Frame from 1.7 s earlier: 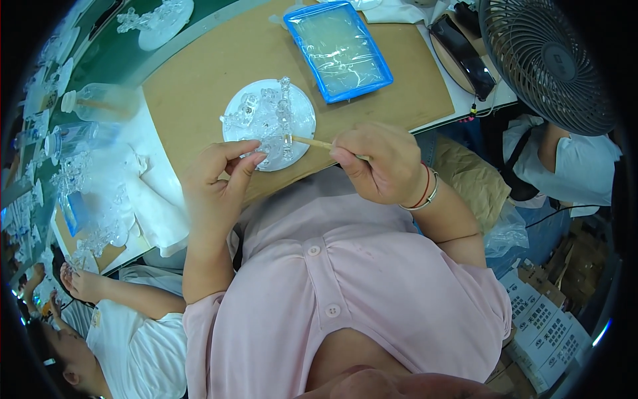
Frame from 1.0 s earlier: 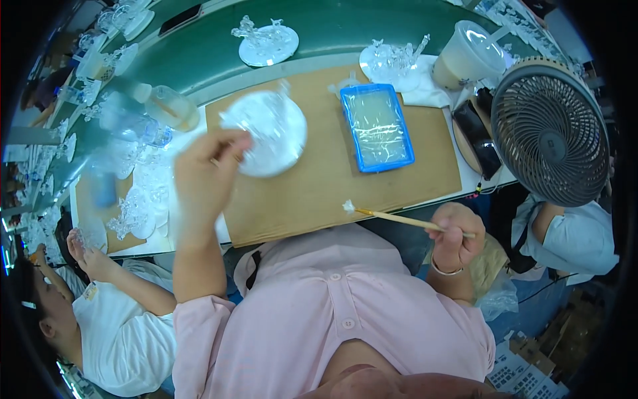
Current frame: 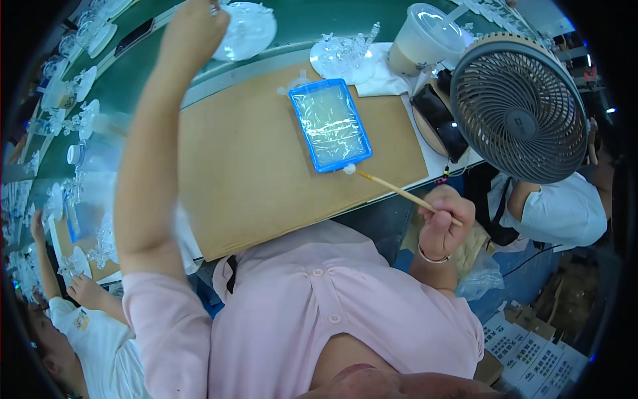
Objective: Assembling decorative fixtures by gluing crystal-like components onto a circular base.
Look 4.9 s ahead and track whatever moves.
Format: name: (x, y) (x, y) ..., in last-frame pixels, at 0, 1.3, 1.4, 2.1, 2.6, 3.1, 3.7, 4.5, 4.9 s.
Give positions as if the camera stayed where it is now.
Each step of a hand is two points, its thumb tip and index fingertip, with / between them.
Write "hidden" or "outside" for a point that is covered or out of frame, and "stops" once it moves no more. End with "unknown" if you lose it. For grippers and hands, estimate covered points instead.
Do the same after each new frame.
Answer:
wooden glue brush: (401, 193) (385, 145) (388, 149) (313, 194) (299, 207) (282, 211) (258, 221) (296, 195) (321, 164)
crystal fixture on round white base: (242, 31) (258, 194) (259, 194) (257, 195) (256, 194) (252, 194) (255, 195) (260, 194) (264, 193)
left hand: (214, 12)/(209, 2) (226, 186)/(220, 175) (227, 184)/(222, 173) (230, 182)/(226, 172) (232, 182)/(227, 171) (232, 181)/(229, 172) (237, 183)/(234, 175) (234, 182)/(232, 173) (231, 181)/(229, 174)
right hand: (437, 219)/(435, 200) (433, 126)/(420, 132) (441, 130)/(428, 137) (339, 192)/(339, 187) (313, 207)/(317, 203) (301, 220)/(303, 217) (269, 251)/(274, 249) (302, 191)/(310, 188) (330, 148)/(336, 152)

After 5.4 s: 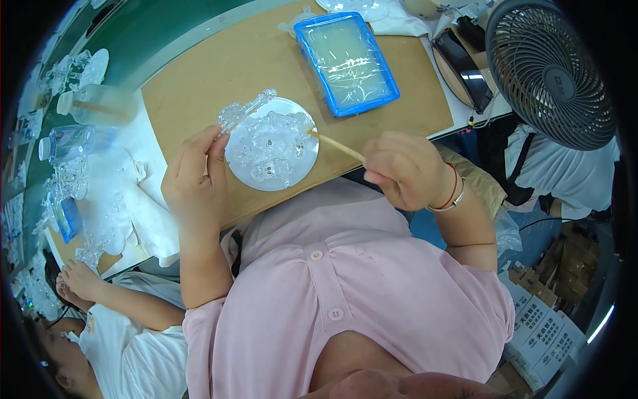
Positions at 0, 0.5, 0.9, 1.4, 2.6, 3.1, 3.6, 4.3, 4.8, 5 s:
wooden glue brush: (344, 149) (342, 178) (323, 177) (350, 176) (342, 136) (346, 146) (343, 133) (339, 165) (344, 143) (341, 161)
crystal fixture on round white base: (271, 143) (268, 145) (266, 151) (264, 161) (257, 134) stops
left hand: (223, 138)/(216, 132) (217, 148)/(208, 144) (222, 169)/(205, 115) (226, 197)/(223, 131) (240, 186)/(213, 124) (241, 187)/(217, 128) (241, 184)/(215, 124) (242, 183)/(212, 129) (257, 183)/(214, 137) (262, 181)/(217, 138)
right hand: (364, 171)/(368, 163) (361, 200)/(364, 196) (343, 198)/(349, 190) (377, 184)/(372, 177) (364, 144)/(363, 142) (365, 149)/(365, 148) (361, 139)/(360, 139) (357, 168)/(358, 167) (359, 150)/(360, 151) (359, 164)/(360, 164)

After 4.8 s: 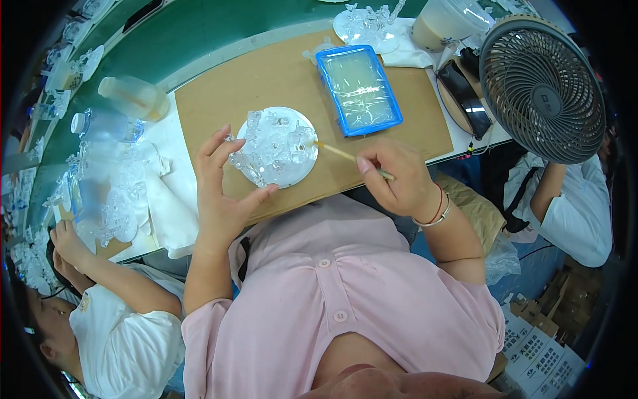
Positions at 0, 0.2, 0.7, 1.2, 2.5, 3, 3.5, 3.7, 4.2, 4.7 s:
wooden glue brush: (351, 158) (347, 173) (338, 186) (399, 173) (356, 167) (342, 183) (349, 182) (353, 182) (365, 187) (416, 135)
left hand: (273, 188)/(241, 141) (277, 187)/(244, 142) (286, 187)/(249, 144) (296, 179)/(250, 140) (265, 173)/(245, 140) (261, 174)/(248, 158) (280, 185)/(270, 176) (286, 185)/(274, 171) (257, 175)/(254, 159) (279, 173)/(271, 166)
right hand: (364, 164)/(365, 165) (363, 176)/(364, 176) (357, 193)/(355, 193) (425, 180)/(421, 177) (373, 161)/(369, 163) (358, 178)/(355, 181) (365, 180)/(363, 183) (369, 178)/(367, 182) (391, 183)/(386, 185) (436, 135)/(430, 138)

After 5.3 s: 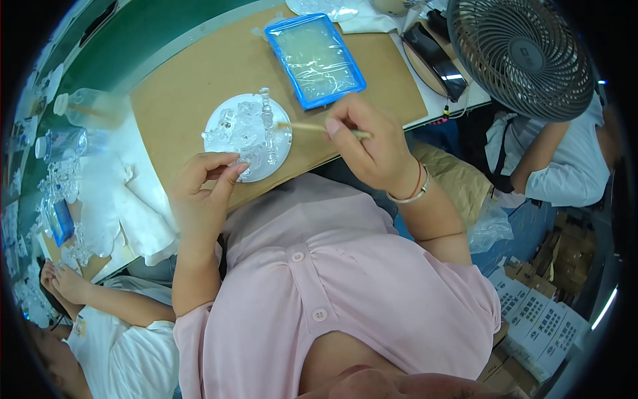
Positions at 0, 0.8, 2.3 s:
wooden glue brush: (319, 129) (315, 154) (366, 136)
crystal fixture on round white base: (248, 137) (251, 135) (163, 13)
left hand: (240, 166)/(232, 157) (258, 161)/(245, 156) outside
right hand: (333, 122)/(334, 127) (330, 154)/(330, 155) (411, 145)/(405, 141)

